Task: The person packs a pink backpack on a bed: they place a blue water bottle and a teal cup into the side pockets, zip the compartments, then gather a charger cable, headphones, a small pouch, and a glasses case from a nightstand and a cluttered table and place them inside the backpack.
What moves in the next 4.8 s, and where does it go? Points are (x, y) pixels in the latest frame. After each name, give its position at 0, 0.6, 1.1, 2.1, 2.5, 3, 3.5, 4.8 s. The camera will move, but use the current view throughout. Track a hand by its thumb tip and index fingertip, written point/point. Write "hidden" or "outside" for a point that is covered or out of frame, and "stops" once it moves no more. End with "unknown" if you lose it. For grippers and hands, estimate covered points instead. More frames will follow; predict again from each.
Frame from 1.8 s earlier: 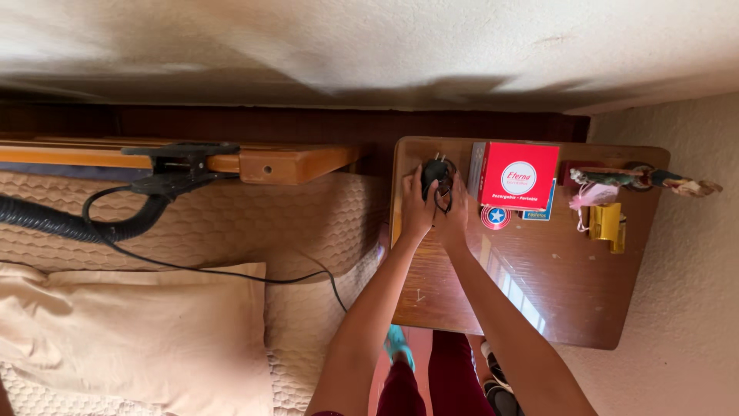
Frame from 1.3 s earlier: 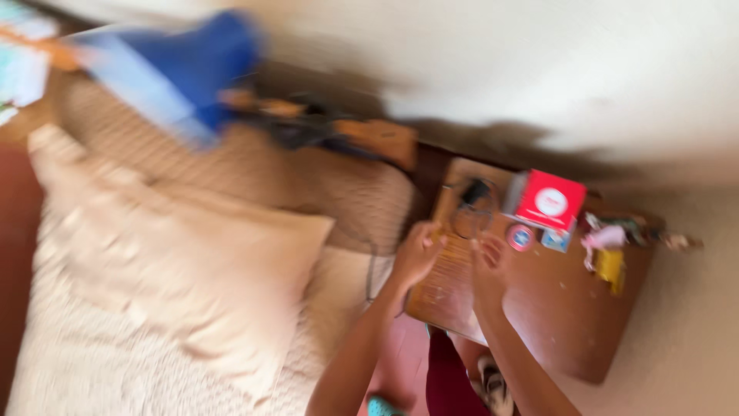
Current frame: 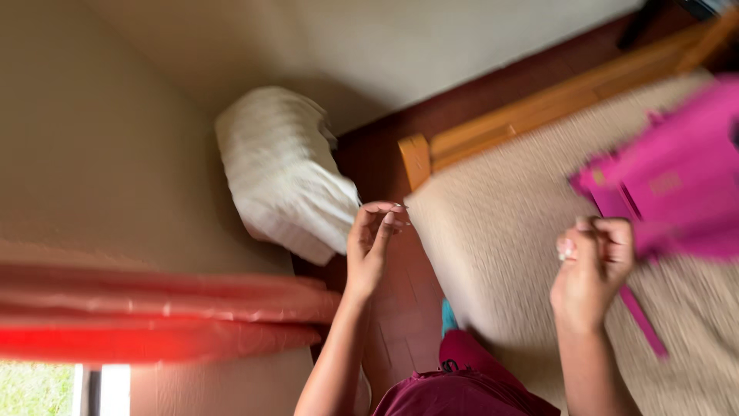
pink backpack: (676, 185) (676, 185) (676, 185) (676, 185) (676, 185) (676, 185) (585, 186) (671, 172)
left hand: (392, 214)/(397, 206) (327, 21)/(330, 16) outside outside outside outside outside outside/(736, 197)
right hand: (580, 229)/(593, 233) (515, 19)/(515, 21) outside outside outside (694, 119)/(690, 129) (702, 250)/(689, 252) outside

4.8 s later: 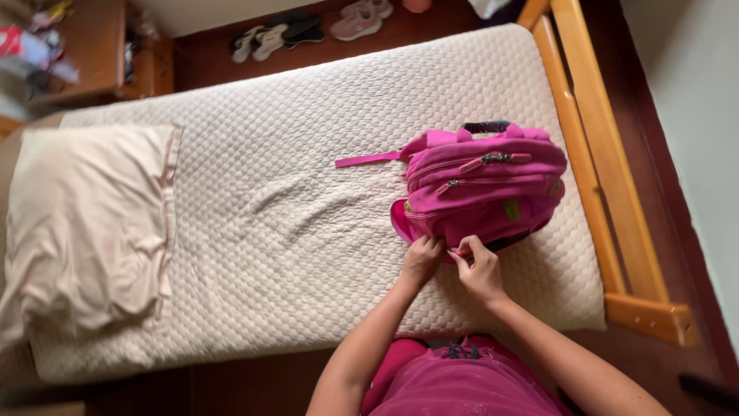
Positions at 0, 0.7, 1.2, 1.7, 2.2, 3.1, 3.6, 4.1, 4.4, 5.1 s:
pink backpack: (479, 190) (458, 187) (454, 191) (460, 189) (459, 192) (462, 179) stops
white smartphone with black screen: hidden hidden (471, 248) (471, 248) (472, 251) (288, 387) outside outside outside outside
left hand: (448, 248)/(445, 240) (487, 257)/(483, 255) (476, 284)/(473, 283) (477, 291)/(465, 289) (487, 294)/(473, 286) (311, 377)/(298, 363) outside outside outside outside
right hand: (454, 252)/(462, 248) (520, 224)/(527, 222) (491, 251)/(485, 245) (466, 240)/(457, 221) (487, 252)/(479, 249) (269, 345)/(271, 338) outside outside outside outside

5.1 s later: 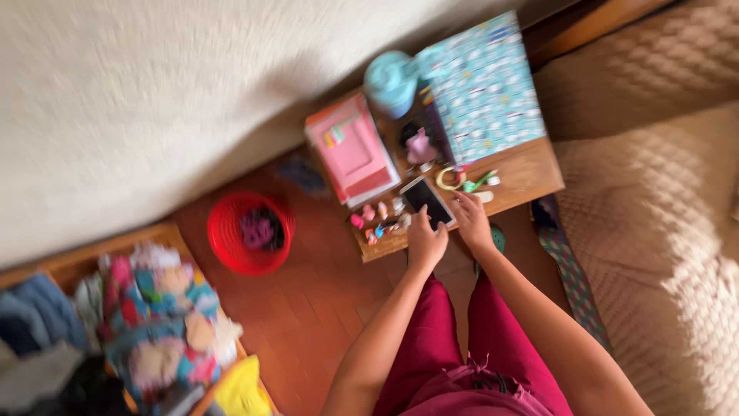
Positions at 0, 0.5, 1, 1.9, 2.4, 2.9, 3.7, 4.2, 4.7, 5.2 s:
white smartphone with black screen: (427, 203) (584, 356) hidden hidden hidden hidden hidden hidden hidden hidden
left hand: (442, 218)/(423, 200) outside outside outside outside outside outside outside outside outside
right hand: (449, 192)/(448, 178) outside outside outside outside outside outside outside outside outside

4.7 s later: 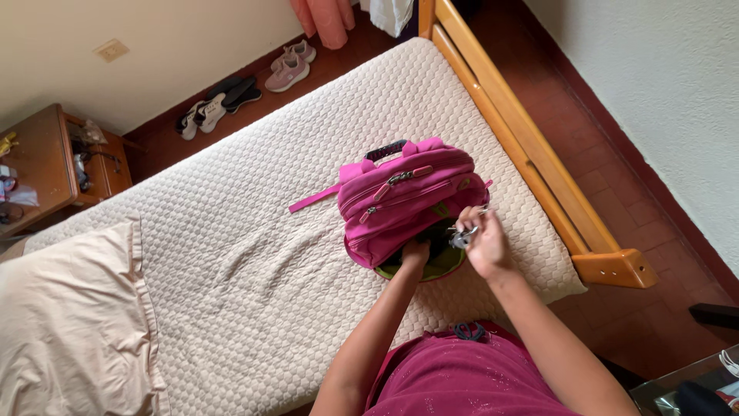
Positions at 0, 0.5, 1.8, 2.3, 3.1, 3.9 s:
bunch of keys: (464, 237) (517, 269) outside outside outside hidden
left hand: (434, 224)/(423, 210) (471, 238)/(517, 242) outside (679, 408)/(671, 398) (609, 353)/(612, 349) (414, 267)/(415, 259)
right hand: (489, 197)/(476, 218) (571, 236)/(549, 253) outside (727, 396)/(720, 391) (697, 366)/(692, 362) (423, 243)/(414, 235)

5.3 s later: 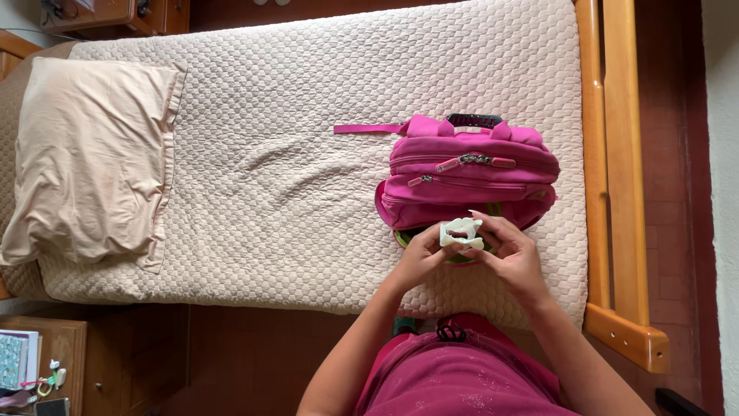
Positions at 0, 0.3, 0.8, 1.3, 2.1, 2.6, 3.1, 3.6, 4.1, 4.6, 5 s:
pink backpack: (468, 179) (469, 183) (470, 193) (467, 195) (454, 196) (447, 172) stops
cream hair claw clip: (461, 233) (491, 238) (526, 240) (540, 245) (542, 248) (656, 400) outside outside outside outside outside
lip balm stick: hidden hidden hidden hidden hidden (484, 272) outside outside outside outside hidden
left hand: (459, 247)/(464, 227) (441, 257)/(440, 249) (442, 239)/(445, 228) (443, 230)/(447, 209) (462, 221)/(460, 209) (478, 266)/(483, 263) outside outside outside outside outside
right hand: (470, 252)/(472, 214) (503, 255)/(509, 227) (537, 256)/(552, 226) (542, 261)/(558, 229) (547, 271)/(573, 244) outside/(678, 394) outside outside outside outside outside

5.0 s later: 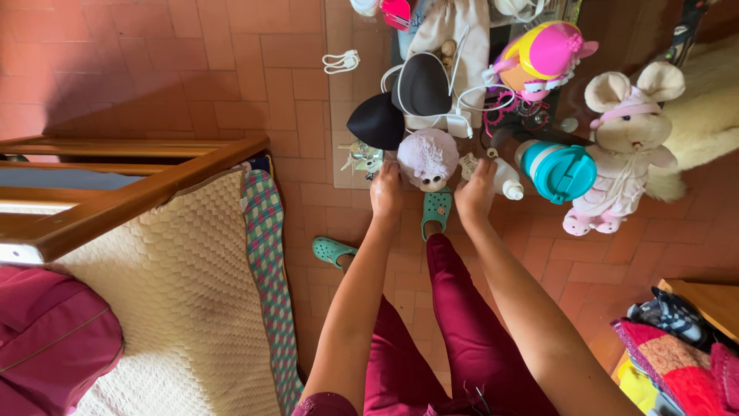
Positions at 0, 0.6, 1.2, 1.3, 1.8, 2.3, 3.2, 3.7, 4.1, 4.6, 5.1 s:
pink backpack: (55, 339) (55, 339) (55, 339) (55, 339) (18, 317) (30, 308) (18, 325) stops
magenta perfume bottle: hidden hidden hidden hidden hidden hidden (127, 348) (349, 188) (360, 42) (358, 32) hidden
left hand: (399, 161)/(402, 154) (347, 189)/(324, 164) outside (37, 383)/outside (128, 326)/(137, 321) (143, 314)/(150, 313) (151, 373)/(116, 335) (350, 215)/(346, 168) (350, 88)/(340, 56) (339, 83)/(334, 65) (146, 188)/(136, 181)
right hand: (460, 161)/(479, 133) (359, 178)/(367, 141) outside outside (23, 372)/(0, 370) (19, 386)/(28, 369) (128, 347)/(120, 324) (348, 178)/(355, 165) (345, 40)/(342, 6) (347, 30)/outside (124, 75)/(143, 79)

